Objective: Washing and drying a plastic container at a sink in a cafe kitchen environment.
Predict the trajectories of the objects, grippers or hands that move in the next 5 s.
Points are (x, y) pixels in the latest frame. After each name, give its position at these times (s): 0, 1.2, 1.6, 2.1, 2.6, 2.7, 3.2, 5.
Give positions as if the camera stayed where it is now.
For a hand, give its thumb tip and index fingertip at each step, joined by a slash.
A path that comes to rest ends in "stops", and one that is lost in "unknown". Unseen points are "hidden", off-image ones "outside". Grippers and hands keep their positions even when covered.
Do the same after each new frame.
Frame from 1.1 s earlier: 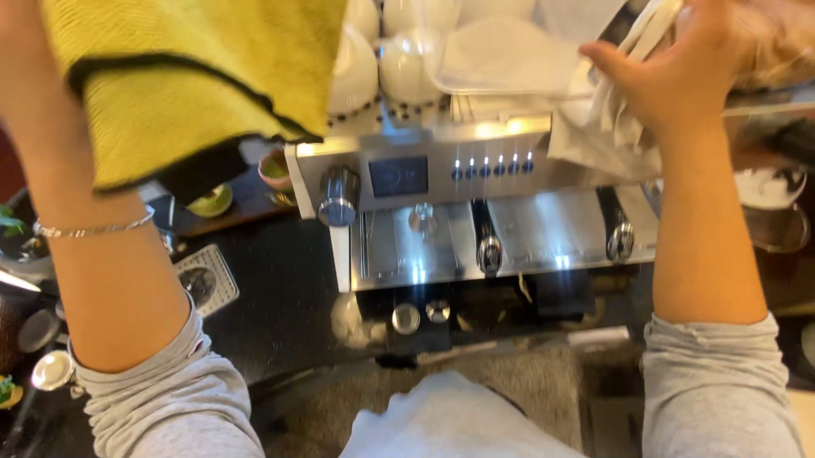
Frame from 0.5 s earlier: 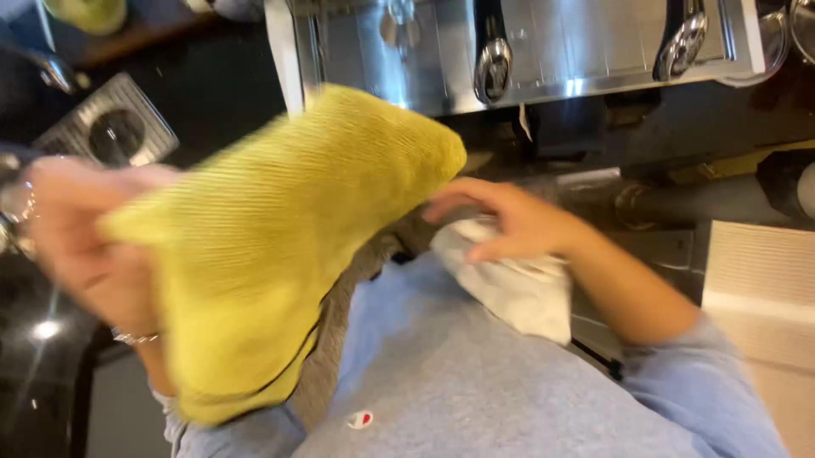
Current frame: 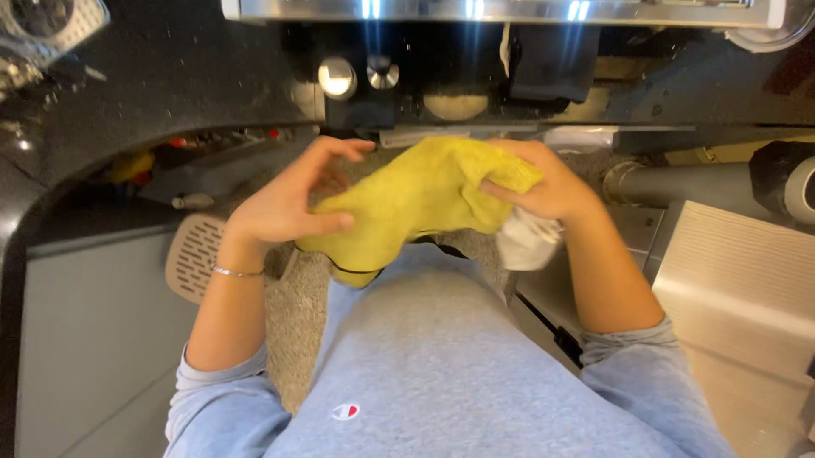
yellow cloth with black trim: (420, 197) (355, 40) outside outside outside outside outside outside
white cloth: (528, 238) (380, 177) (354, 129) (372, 75) (442, 74) (454, 76) (469, 97) (532, 96)
left hand: (354, 207)/(355, 163) (331, 78)/(326, 42) outside outside outside outside (412, 22)/outside (524, 110)/(527, 73)
right hand: (476, 185)/(467, 157) (337, 118)/(362, 58) (326, 86)/(331, 25) outside outside (459, 0)/outside (495, 19)/(500, 8) unknown

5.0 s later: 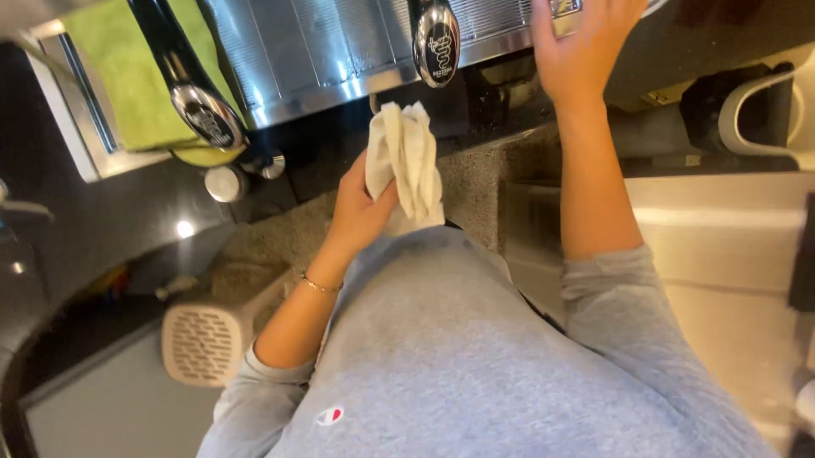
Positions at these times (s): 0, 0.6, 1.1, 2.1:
white cloth: (405, 165) (363, 230) outside outside
left hand: (401, 181)/(393, 144) (335, 260)/(304, 233) outside outside

